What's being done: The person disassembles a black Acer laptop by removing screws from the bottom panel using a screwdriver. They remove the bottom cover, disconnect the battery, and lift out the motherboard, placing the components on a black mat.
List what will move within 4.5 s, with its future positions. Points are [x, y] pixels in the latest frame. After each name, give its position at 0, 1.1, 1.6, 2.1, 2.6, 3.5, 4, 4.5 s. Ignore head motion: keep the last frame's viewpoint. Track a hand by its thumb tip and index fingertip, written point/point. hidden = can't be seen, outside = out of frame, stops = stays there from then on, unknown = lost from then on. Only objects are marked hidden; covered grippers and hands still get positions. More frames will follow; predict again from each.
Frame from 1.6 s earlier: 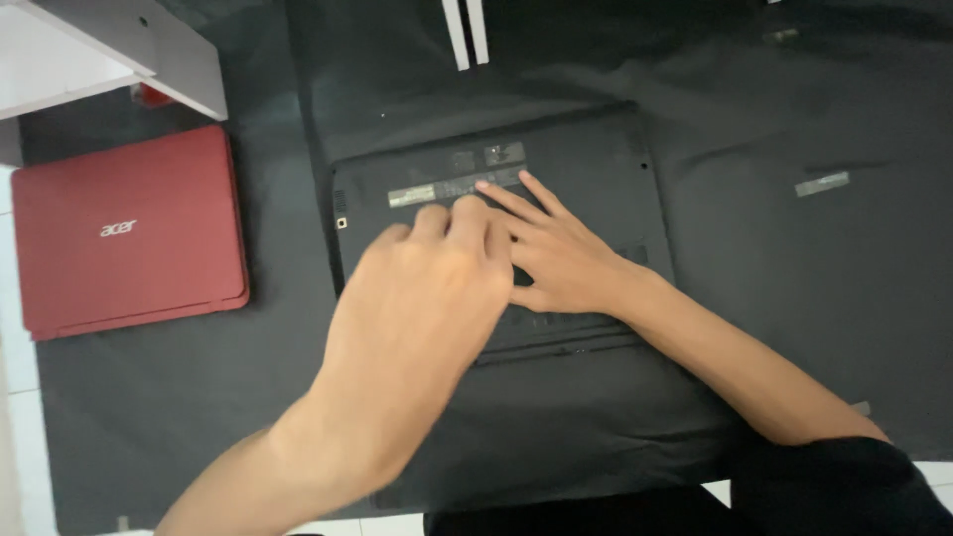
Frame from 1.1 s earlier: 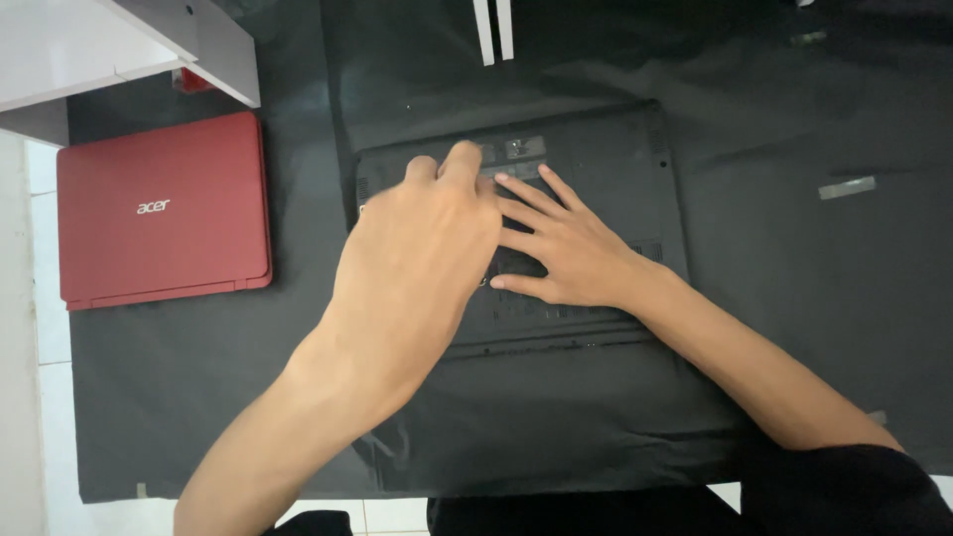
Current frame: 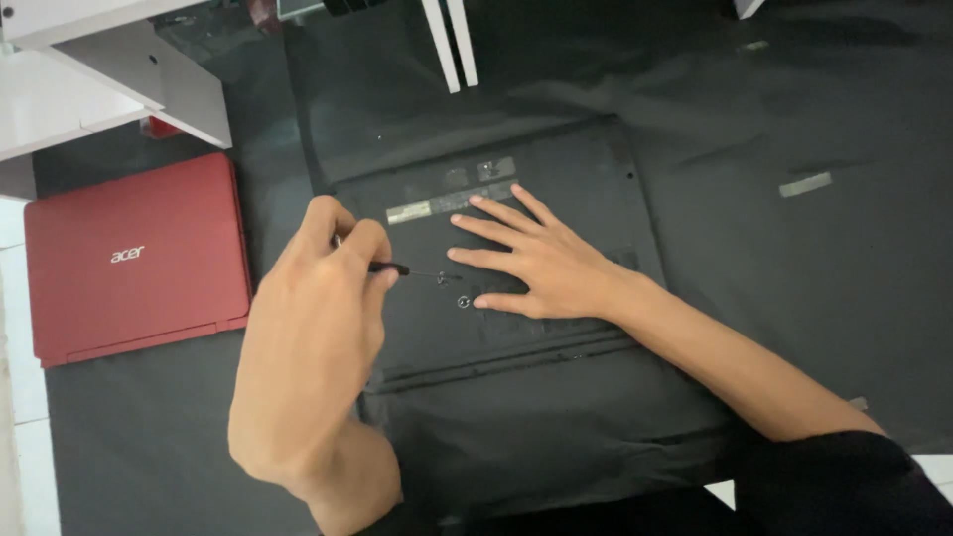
screwdriver with black and blue handle: [390, 268] [381, 266] [389, 260] [413, 259] [423, 267] [388, 258] [398, 260] [400, 259]
left hand: [392, 271]/[372, 264] [383, 261]/[356, 257] [385, 246]/[355, 252] [415, 262]/[398, 231] [446, 277]/[413, 272] [411, 255]/[383, 255] [396, 257]/[368, 256] [399, 253]/[374, 256]
right hand: [480, 309]/[453, 258] [497, 283]/[486, 266] [493, 294]/[478, 277] [494, 294]/[476, 277] [493, 293]/[476, 276] [492, 296]/[476, 277] [492, 294]/[480, 269] [493, 295]/[482, 278]

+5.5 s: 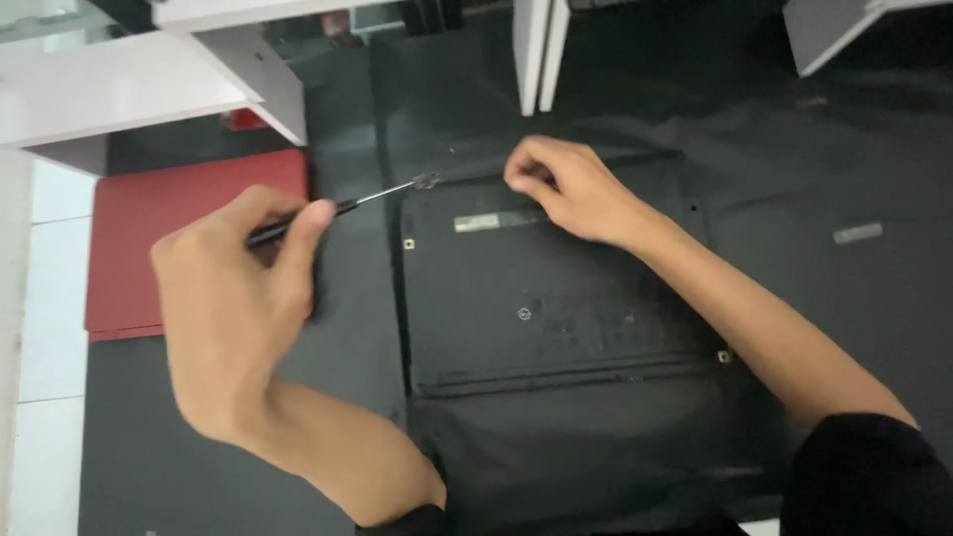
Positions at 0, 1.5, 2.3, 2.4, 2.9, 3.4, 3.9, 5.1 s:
screwdriver with black and blue handle: [340, 208] [687, 227] [712, 229] [719, 226] [738, 211] [738, 208] hidden [803, 233]
left hand: [330, 208]/[302, 219] [678, 228]/[664, 213] [725, 211]/[685, 210] [739, 203]/[695, 205] [777, 212]/[729, 206] [783, 209]/[730, 204] [793, 206]/[819, 205] [827, 255]/[816, 251]
right hand: [514, 183]/[517, 177] [695, 242]/[671, 228] [675, 242]/[656, 225] [675, 245]/[654, 224] [681, 243]/[661, 223] [681, 243]/[663, 217] [683, 244]/[674, 212] [686, 262]/[673, 240]

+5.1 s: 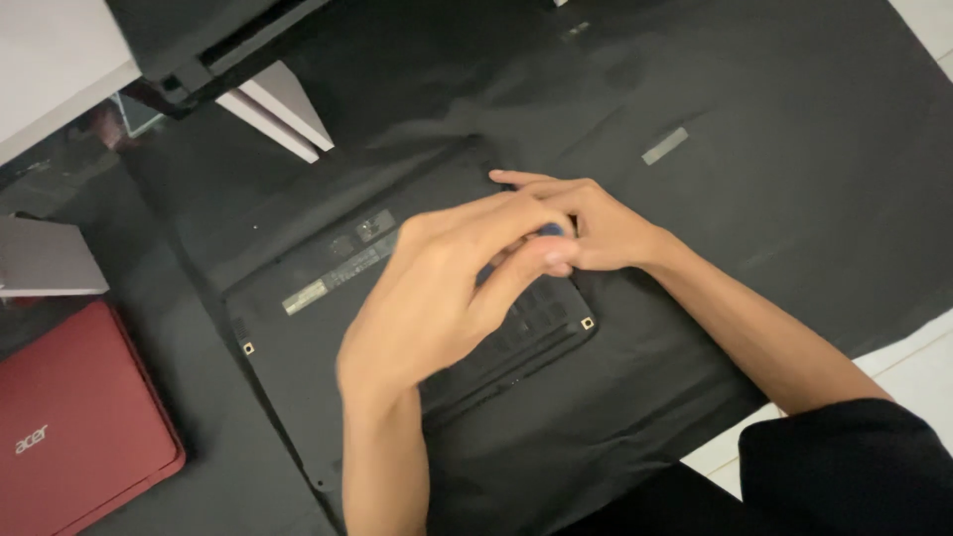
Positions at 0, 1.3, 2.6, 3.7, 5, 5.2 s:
screwdriver with black and blue handle: [545, 232] hidden hidden [407, 251] [92, 359] [123, 338]
left hand: [567, 250]/[570, 241] [473, 253]/[487, 207] [473, 272]/[492, 220] [386, 246]/[367, 249] [36, 394]/[38, 398] [67, 368]/[80, 380]
right hand: [526, 258]/[507, 240] [519, 244]/[499, 231] [522, 244]/[497, 225] [519, 247]/[512, 243] [429, 223]/[404, 192] [480, 259]/[454, 219]

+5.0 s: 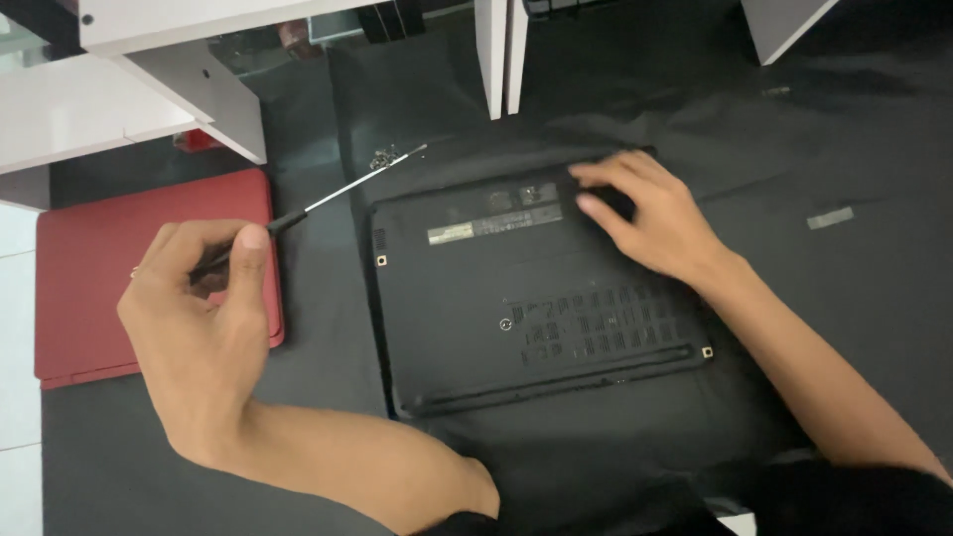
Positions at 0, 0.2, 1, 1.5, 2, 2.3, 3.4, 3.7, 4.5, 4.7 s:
screwdriver with black and blue handle: [298, 216] [333, 206] [375, 212] [375, 227] [442, 243] [460, 240] [443, 225] [421, 230] [327, 236] [333, 307]
black L-shaped laptop cover panel: [603, 247] [603, 247] [603, 247] [603, 247] [603, 247] [603, 247] [613, 218] [614, 218] [616, 231] [612, 232]
left hand: [253, 229]/[244, 234] [280, 216]/[275, 232] [313, 220]/[303, 239] [321, 236]/[310, 238] [402, 222]/[395, 229] [420, 219]/[409, 226] [414, 180]/[401, 205] [381, 184]/[381, 206] [309, 238]/[303, 229] [339, 335]/[336, 306]
right hand: [587, 201]/[576, 165] [616, 250]/[605, 206] [589, 341]/[567, 301] [588, 307]/[585, 236] [576, 304]/[562, 253] [537, 307]/[516, 251] [521, 312]/[494, 250] [519, 315]/[509, 260] [514, 312]/[510, 265] [526, 309]/[521, 263]

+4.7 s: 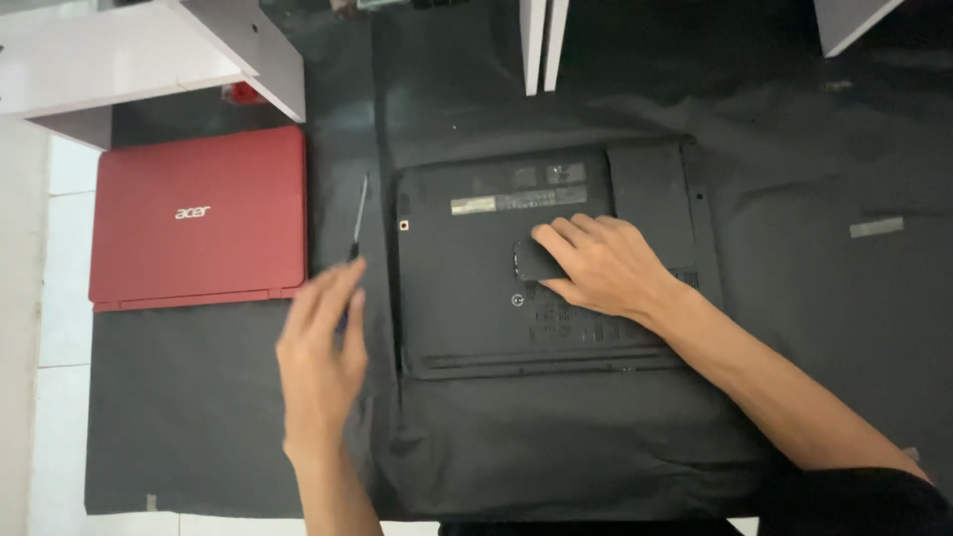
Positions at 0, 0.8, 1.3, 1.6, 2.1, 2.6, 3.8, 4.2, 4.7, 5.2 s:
screwdriver with black and blue handle: [354, 250] [434, 279] stops
black laptop: [551, 261] [551, 261] [551, 261] [551, 261] [551, 261] [551, 261] [551, 261] [551, 261] [561, 293] [561, 292]
black L-shaped laptop cover panel: [643, 211] [667, 248] [539, 252] [565, 265] [706, 124] [694, 50] [708, 59] stops
left hand: [357, 288]/[357, 260] [523, 325]/[514, 308] [391, 275]/[407, 270] [384, 272]/[402, 266] [436, 228]/[450, 222] [443, 230]/[449, 223] [442, 246]/[424, 215] [438, 247]/[403, 215] [412, 242]/[383, 225] [454, 152]/[455, 146]
right hand: [545, 284]/[545, 236] [553, 321]/[529, 290] [540, 324]/[530, 220] [592, 198]/[593, 134] [760, 92]/[745, 73] [745, 76]/[772, 41] [666, 197]/[695, 145] [668, 246]/[669, 180] [686, 261]/[668, 196] [686, 257]/[672, 198]

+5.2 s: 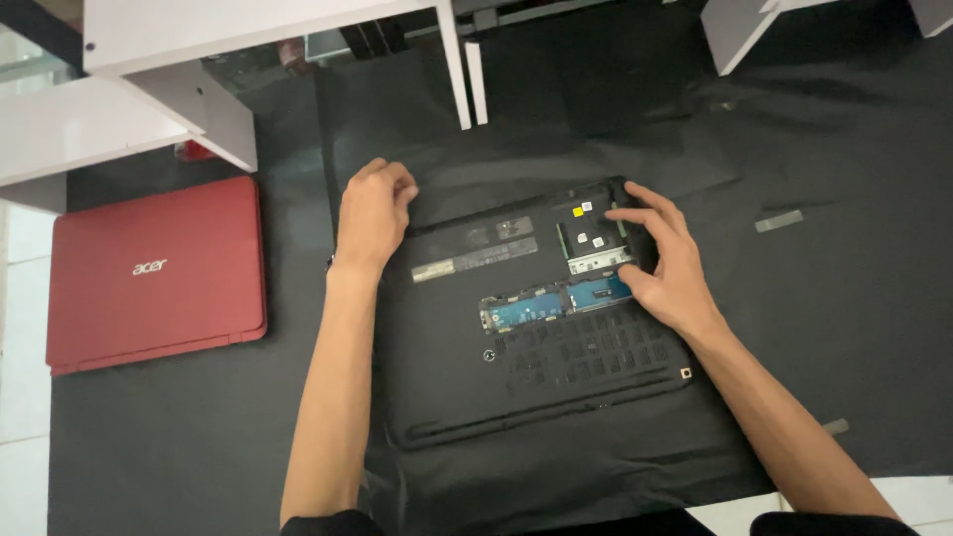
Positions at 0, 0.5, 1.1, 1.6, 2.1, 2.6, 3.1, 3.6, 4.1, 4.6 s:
left hand: [411, 190]/[411, 185] [374, 165]/[376, 158] [550, 378]/[529, 317] [542, 420]/[532, 310] [567, 417]/[537, 307] [577, 343]/[536, 314] [574, 331]/[537, 319] [572, 335]/[536, 319] [567, 330]/[537, 318] [569, 327]/[534, 319]
right hand: [630, 269]/[612, 217] [633, 269]/[611, 227] [590, 358]/[588, 314] [606, 410]/[579, 299] [602, 407]/[579, 310] [603, 418]/[560, 312] [600, 421]/[569, 307] [615, 417]/[566, 311] [621, 415]/[567, 311] [621, 424]/[573, 310]

